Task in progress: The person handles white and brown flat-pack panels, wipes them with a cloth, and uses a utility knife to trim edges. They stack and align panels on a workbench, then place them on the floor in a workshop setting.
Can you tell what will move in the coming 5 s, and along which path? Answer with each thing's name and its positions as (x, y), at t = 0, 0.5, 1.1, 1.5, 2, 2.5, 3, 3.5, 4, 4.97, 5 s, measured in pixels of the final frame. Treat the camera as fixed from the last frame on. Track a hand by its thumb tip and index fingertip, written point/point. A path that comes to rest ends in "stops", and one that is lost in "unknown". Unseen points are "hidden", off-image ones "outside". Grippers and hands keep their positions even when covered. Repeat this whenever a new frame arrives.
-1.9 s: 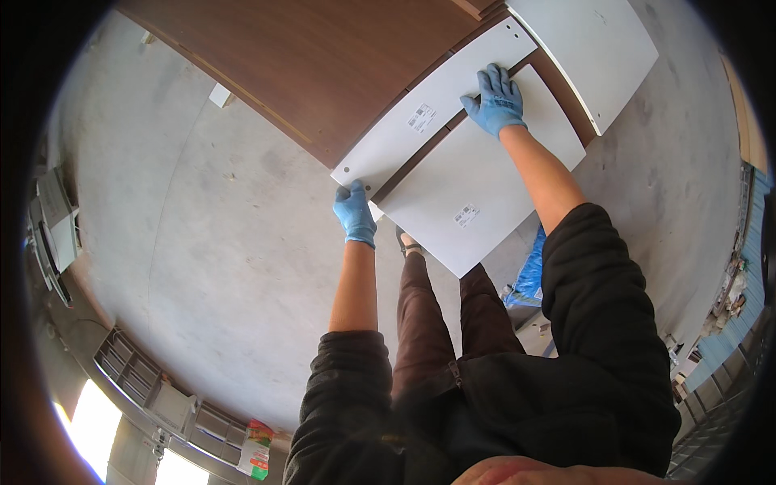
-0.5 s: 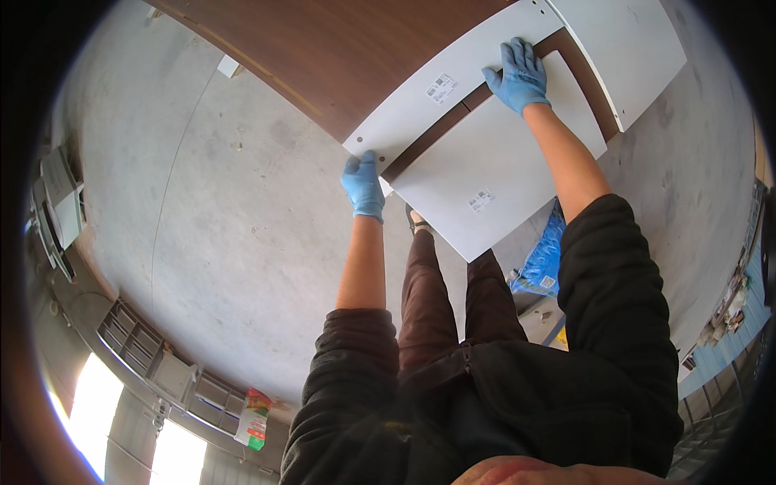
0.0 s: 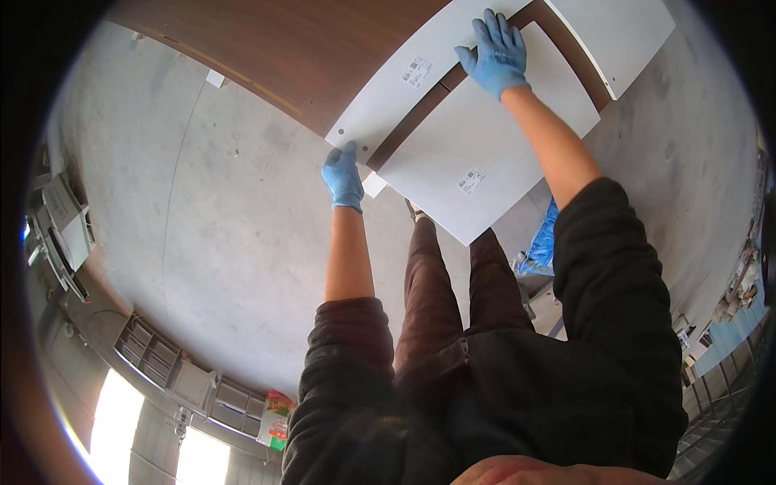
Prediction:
long white drilled panel: (424, 68) (428, 68) (502, 73) (502, 73) (502, 73) (502, 73) hidden hidden hidden hidden hidden
left hand: (350, 143)/(353, 147) (335, 148)/(337, 147) (363, 214)/(362, 211) (461, 230)/(457, 222) (473, 213)/(462, 214) (555, 290)/(552, 294) (531, 371)/(532, 362) (445, 460)/(449, 462) (441, 458)/(447, 461) (482, 420)/(481, 417) (483, 420)/(482, 417)
right hand: (457, 51)/(473, 18) (383, 275)/(369, 254) (482, 257)/(481, 251) (549, 303)/(545, 301) (495, 349)/(487, 343) (499, 380)/(492, 372) (423, 387)/(413, 378) (373, 406)/(367, 398) (396, 429)/(393, 422) (445, 446)/(443, 442) (449, 447)/(447, 443)

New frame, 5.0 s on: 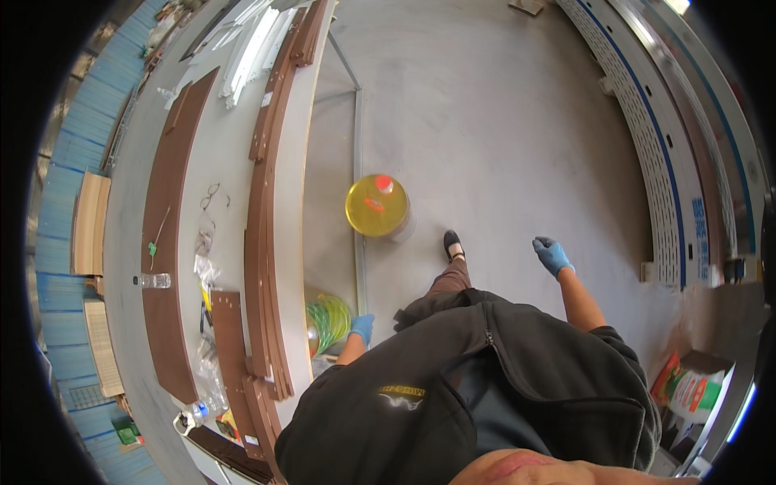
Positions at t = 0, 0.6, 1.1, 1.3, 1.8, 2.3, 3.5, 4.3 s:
narrow white drilled strip: (245, 47) (245, 47) (245, 47) (235, 40) (238, 47) (242, 6) (452, 137) outside
left hand: (372, 312)/(372, 318) (346, 84)/(341, 83) (241, 61)/(235, 63) (228, 67)/(224, 72) (238, 77)/(226, 77) (245, 30)/(219, 23) (485, 119)/(468, 111) (530, 467)/outside
right hand: (536, 250)/(537, 249) (515, 149)/(522, 158) (422, 55)/(427, 61) (422, 70)/(430, 75) (401, 61)/(409, 67) (296, 10)/(284, 5) (374, 115)/(371, 122) (428, 476)/(449, 461)

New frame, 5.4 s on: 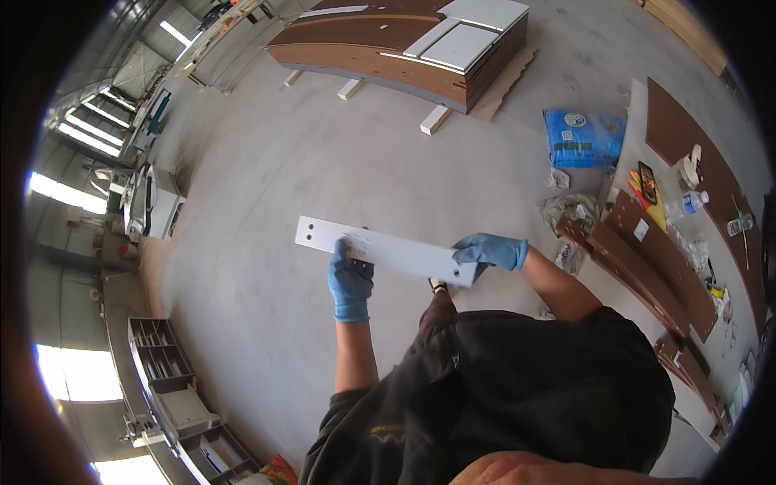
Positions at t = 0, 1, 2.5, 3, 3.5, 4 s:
narrow white drilled strip: (386, 251) (464, 50) (482, 43) (485, 41) (490, 26) (500, 13)
left hand: (340, 242)/(352, 233) (447, 38)/(453, 43) (489, 50)/(490, 58) (493, 47)/(493, 54) (489, 16)/(493, 22) (500, 12)/(505, 16)
right hand: (454, 258)/(447, 261) (504, 66)/(501, 73) (509, 48)/(507, 53) (511, 46)/(509, 49) (523, 31)/(520, 35) (524, 27)/(532, 30)

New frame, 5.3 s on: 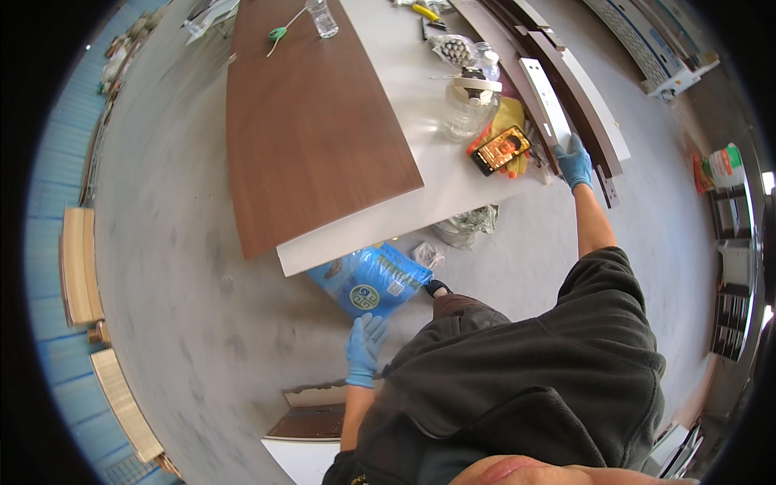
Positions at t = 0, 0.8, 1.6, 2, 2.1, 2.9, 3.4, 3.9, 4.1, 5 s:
narrow white drilled strip: (548, 107) (547, 128) (547, 128) hidden hidden hidden hidden hidden hidden hidden
blue woven sack: (369, 278) (369, 278) (369, 278) (369, 278) (369, 278) (369, 278) (357, 246) (355, 249) (341, 256) (322, 305)
left hand: (355, 319)/(369, 314) (352, 367)/(360, 367) (267, 387)/(275, 384) (136, 274)/(140, 268) (151, 261)/(156, 256) (184, 274)/(188, 277) (190, 306)/(191, 311) (198, 286)/(201, 290) (202, 267)/(204, 271) (287, 192)/(298, 169)
right hand: (556, 145)/(573, 133) (455, 184)/(450, 160) (286, 249)/(285, 226) (314, 248)/(311, 217) (316, 247)/(312, 219) (256, 239)/(261, 232) (301, 215)/(308, 208) (304, 213)/(310, 218) (297, 220)/(300, 229) (300, 285)/(296, 298)

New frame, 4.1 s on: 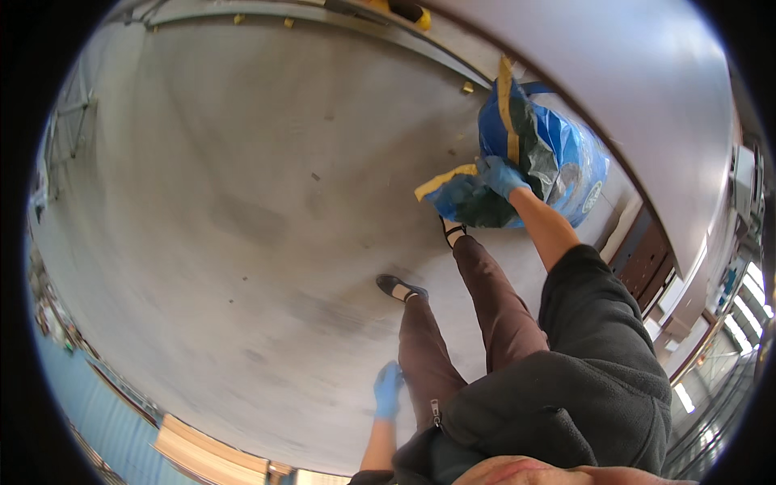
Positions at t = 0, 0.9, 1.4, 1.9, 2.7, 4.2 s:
blue woven sack: (537, 158) (638, 221) (674, 186) (630, 186) (595, 137) (557, 137)
left hand: (391, 367)/(393, 363) (710, 122)/(716, 74) (689, 112)/(696, 65) (685, 112)/(696, 64) (683, 108)/(696, 62) (651, 345)/(655, 315)
right hand: (478, 159)/(486, 167) (679, 231)/(671, 250) (716, 210)/(702, 232) (681, 211)/(691, 229) (600, 145)/(613, 127) (704, 394)/(707, 369)

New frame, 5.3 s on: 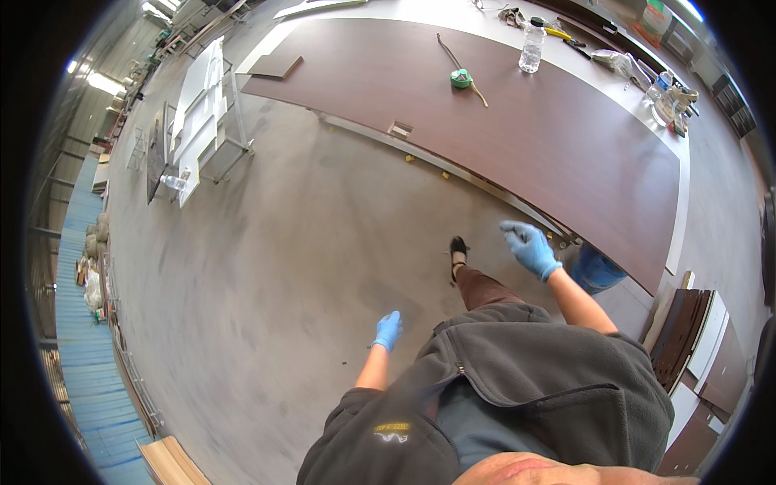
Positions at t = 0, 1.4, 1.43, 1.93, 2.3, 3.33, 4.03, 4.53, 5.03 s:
green tape measure: (461, 79) (452, 32) (454, 31) stops
small brown panel: (275, 67) (275, 67) (275, 67) (276, 68) (307, 52) (406, 16) (428, 4) stops
left hand: (396, 311)/(398, 314) (289, 68)/(271, 74) (289, 64)/(270, 71) (297, 56)/(272, 69) unknown
right hand: (509, 233)/(503, 226) (457, 39)/(455, 25) (458, 36)/(456, 22) (410, 45)/(417, 37) (407, 41)/(412, 34) (402, 40)/(411, 35) (399, 40)/(410, 35) (420, 74)/(434, 68) (428, 111)/(443, 97)

